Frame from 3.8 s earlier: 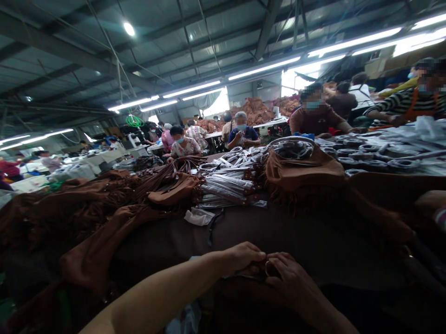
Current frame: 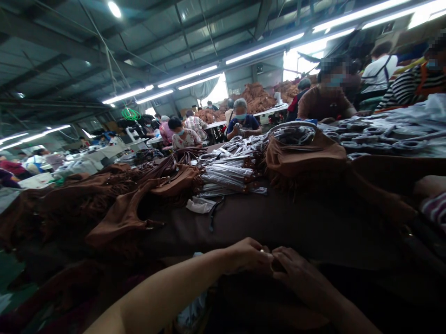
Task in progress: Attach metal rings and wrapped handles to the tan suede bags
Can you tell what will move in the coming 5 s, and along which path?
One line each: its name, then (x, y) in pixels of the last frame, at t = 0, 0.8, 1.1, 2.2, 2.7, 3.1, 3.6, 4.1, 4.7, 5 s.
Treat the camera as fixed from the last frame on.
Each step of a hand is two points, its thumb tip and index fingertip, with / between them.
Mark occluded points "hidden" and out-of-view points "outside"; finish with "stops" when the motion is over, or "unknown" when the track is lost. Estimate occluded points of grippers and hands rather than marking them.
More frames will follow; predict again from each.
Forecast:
tan suede bag: (254, 299) (256, 282) (257, 281) (256, 286) (255, 287) (251, 287) (253, 286) (254, 285) (257, 284) (252, 286)
gold metal ring: (266, 254) (256, 247) (256, 247) (254, 249) (255, 250) (258, 250) (259, 253) (259, 256) (257, 254) (256, 258)
left hand: (275, 257)/(266, 262) (261, 248)/(255, 246) (259, 247)/(256, 246) (256, 253)/(253, 255) (259, 256)/(253, 252) (254, 248)/(255, 252) (261, 249)/(259, 255) (258, 252)/(257, 258) (255, 247)/(254, 254) (254, 250)/(253, 254)
right hand: (276, 274)/(269, 261) (260, 255)/(256, 243) (260, 254)/(260, 241) (260, 256)/(254, 248) (261, 256)/(253, 248) (260, 256)/(255, 249) (260, 258)/(254, 250) (263, 259)/(257, 254) (260, 254)/(255, 251) (258, 262)/(255, 258)

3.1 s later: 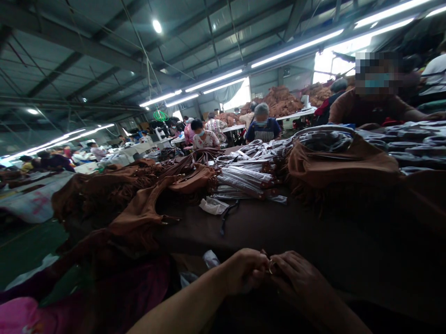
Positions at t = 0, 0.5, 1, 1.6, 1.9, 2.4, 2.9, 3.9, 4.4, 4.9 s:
tan suede bag: (261, 308) (264, 307) (265, 307) (268, 306) (263, 308) (261, 308) (260, 313) (265, 330) (250, 318) (252, 319)
gold metal ring: (272, 266) (273, 270) (273, 273) (271, 270) (270, 275) (271, 274) (273, 279) (273, 285) (269, 294) (274, 285)
left hand: (268, 263)/(269, 267) (276, 266)/(273, 272) (273, 268)/(270, 274) (269, 262)/(267, 269) (268, 265)/(266, 269) (270, 267)/(265, 272) (272, 272)/(268, 276) (278, 294)/(271, 301) (273, 293)/(267, 286) (281, 291)/(269, 291)
right hand: (274, 273)/(269, 264) (274, 275)/(268, 264) (278, 277)/(271, 270) (275, 271)/(268, 266) (271, 279)/(268, 274) (273, 281)/(268, 275) (276, 289)/(273, 284) (279, 288)/(271, 275) (269, 289)/(268, 287) (272, 284)/(276, 293)

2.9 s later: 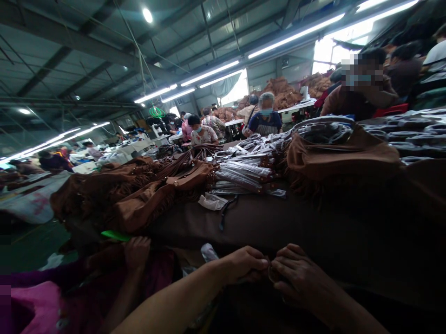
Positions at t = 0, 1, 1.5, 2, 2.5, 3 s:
tan suede bag: (259, 304) (264, 320) (249, 310) (251, 311) (254, 321) (252, 326)
gold metal ring: (272, 272) (272, 278) (268, 287) (273, 278) (280, 286) (275, 294)
left hand: (270, 265)/(267, 269) (277, 286)/(271, 292) (271, 286)/(266, 279) (280, 284)/(268, 284) (283, 304)/(268, 301) (283, 323)/(263, 316)
right hand: (275, 281)/(272, 277) (278, 280)/(270, 267) (268, 281)/(267, 279) (271, 276)/(275, 285) (274, 287)/(278, 294) (273, 303)/(275, 304)

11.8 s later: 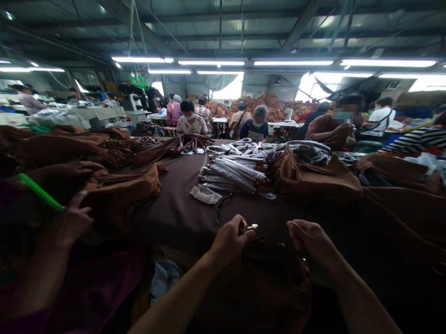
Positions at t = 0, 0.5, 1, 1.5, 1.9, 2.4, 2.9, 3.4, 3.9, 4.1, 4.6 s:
tan suede bag: (268, 286) (259, 278) (254, 271) (245, 260) (237, 257) (236, 261) (238, 265) (237, 267) (236, 268) (237, 269) (239, 271)
gold metal ring: (245, 228) (239, 224) (238, 224) (232, 222) (233, 228) (234, 233) (236, 236) (237, 237) stops
left hand: (253, 232)/(247, 229) (275, 256)/(279, 244) (289, 252)/(286, 251) (243, 229)/(235, 210) (241, 242)/(233, 218) (241, 253)/(233, 222) (242, 257)/(235, 224) stops
right hand: (286, 222)/(292, 239) (284, 249)/(288, 255) (283, 259)/(281, 260) (275, 247)/(276, 238) (235, 233)/(232, 228) (234, 240)/(231, 229) (234, 242)/(232, 233) (235, 244)/(231, 235) (234, 245)/(229, 235) (236, 240)/(228, 232) (234, 239)/(227, 236)

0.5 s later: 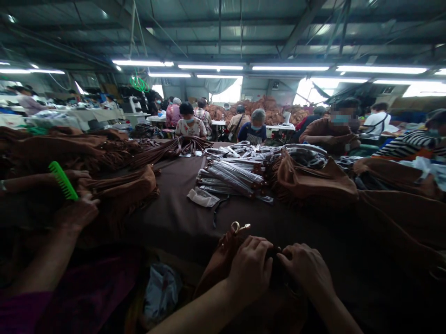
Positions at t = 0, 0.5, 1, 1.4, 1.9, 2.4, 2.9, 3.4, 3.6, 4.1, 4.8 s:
tan suede bag: (254, 283) (250, 276) (240, 265) (232, 262) (231, 266) (233, 270) (232, 272) (231, 273) (232, 275) stops
gold metal ring: (235, 227) (234, 227) (228, 226) (228, 231) (230, 237) (232, 240) (232, 241) (231, 242) (230, 241) (231, 243) (230, 247)
left hand: (271, 260)/(275, 248) (285, 256)/(282, 255) (238, 233)/(230, 214) (237, 246)/(229, 222) (237, 257)/(229, 225) (238, 262)/(232, 228) (238, 263)/(232, 229) (238, 264)/(231, 229) (237, 264)/(231, 229) (236, 265)/(231, 230) (236, 267)/(231, 232)
right hand: (280, 254)/(284, 260) (279, 263)/(277, 265) (271, 251)/(272, 242) (231, 237)/(228, 232) (230, 244)/(227, 232) (230, 246)/(228, 237) (230, 248)/(227, 238) (229, 249)/(225, 239) (231, 244)/(224, 236) (230, 243)/(223, 240) (228, 253)/(227, 243)

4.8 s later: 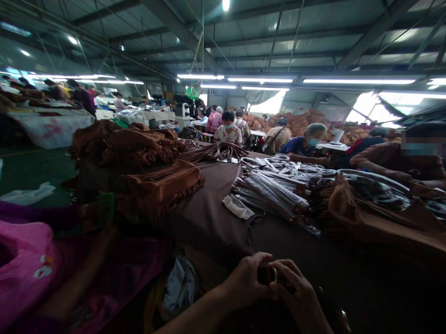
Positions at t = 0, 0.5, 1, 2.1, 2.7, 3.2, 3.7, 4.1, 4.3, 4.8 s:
tan suede bag: (273, 312) (272, 313) (273, 315) (272, 318) (273, 332) (272, 329) (271, 322) (270, 323) (270, 321) (272, 325)
gold metal ring: (272, 275) (271, 275) (271, 277) (271, 279) (273, 289) (272, 287) (271, 281) (272, 282) (277, 281) (274, 286)
left hand: (280, 302)/(273, 256) (279, 299)/(272, 258) (280, 303)/(276, 260) (279, 303)/(275, 261) (280, 321)/(277, 271) (279, 316)/(275, 269) (279, 305)/(274, 263) (279, 306)/(275, 265) (280, 305)/(275, 265) (280, 310)/(274, 262)
right hand: (271, 281)/(268, 268) (273, 280)/(268, 268) (271, 286)/(271, 266) (272, 285)/(268, 267) (275, 295)/(268, 280) (274, 293)/(272, 280) (277, 288)/(274, 279) (271, 288)/(270, 274) (274, 284)/(275, 273) (272, 290)/(269, 276)

